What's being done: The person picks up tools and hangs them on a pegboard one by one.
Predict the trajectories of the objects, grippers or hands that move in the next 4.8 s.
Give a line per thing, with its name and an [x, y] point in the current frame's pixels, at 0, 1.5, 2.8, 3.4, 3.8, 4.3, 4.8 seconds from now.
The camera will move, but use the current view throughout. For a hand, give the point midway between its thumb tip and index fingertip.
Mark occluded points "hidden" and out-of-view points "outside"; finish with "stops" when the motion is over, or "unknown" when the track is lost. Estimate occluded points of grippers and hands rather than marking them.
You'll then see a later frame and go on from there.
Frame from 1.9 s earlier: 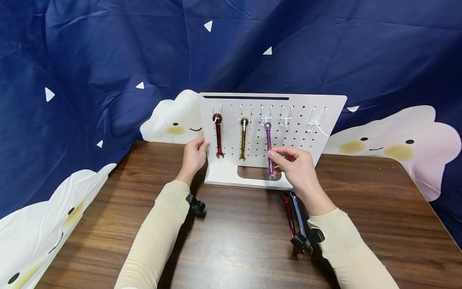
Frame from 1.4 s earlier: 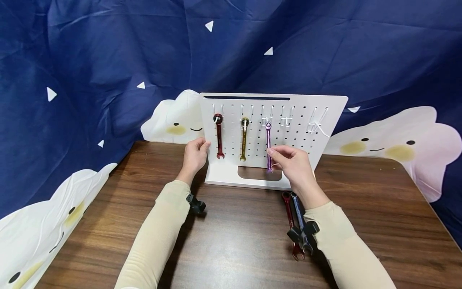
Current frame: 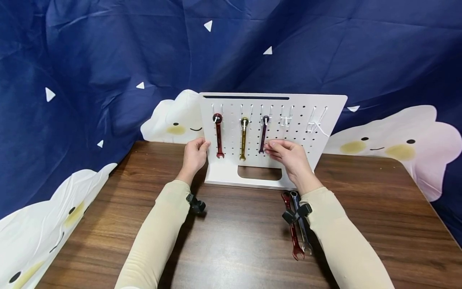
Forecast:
right hand: [274, 142] [299, 167] [305, 191] [306, 205] [306, 213] [305, 221] [304, 226]

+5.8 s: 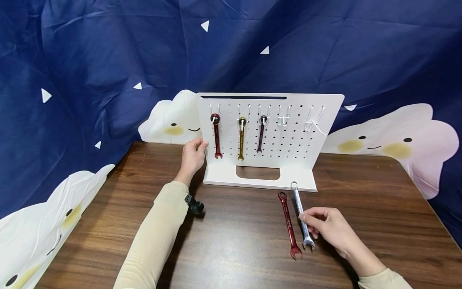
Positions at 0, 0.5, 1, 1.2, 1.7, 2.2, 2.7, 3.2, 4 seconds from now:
silver wrench: [301, 214] [303, 203] [302, 194] [301, 190] [300, 176] [294, 165] [288, 157] [283, 155] [282, 148]
right hand: [304, 217] [307, 205] [306, 197] [305, 193] [303, 180] [297, 170] [292, 161] [287, 159] [286, 151]

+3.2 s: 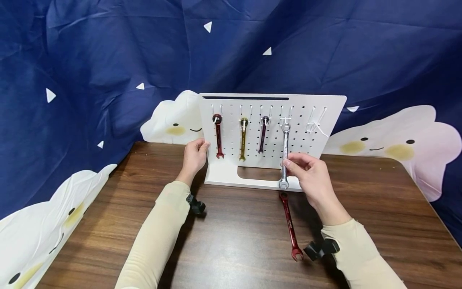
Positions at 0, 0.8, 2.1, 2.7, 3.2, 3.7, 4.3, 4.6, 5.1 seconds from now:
silver wrench: [285, 156] [284, 149] [281, 138] stops
right hand: [289, 160] [288, 152] [293, 151] [299, 165] [300, 179] [302, 192] [299, 209] [297, 218] [294, 223]

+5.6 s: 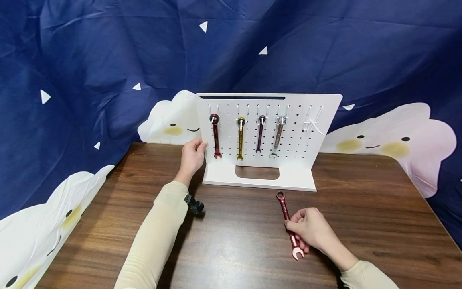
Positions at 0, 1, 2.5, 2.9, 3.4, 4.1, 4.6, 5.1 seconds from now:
large red wrench: [289, 224] [292, 221] [304, 199] [311, 188] [321, 173] [315, 167] [312, 159] [309, 152]
right hand: [293, 227] [293, 221] [306, 199] [313, 190] [322, 177] [316, 171] [314, 162] [311, 154]

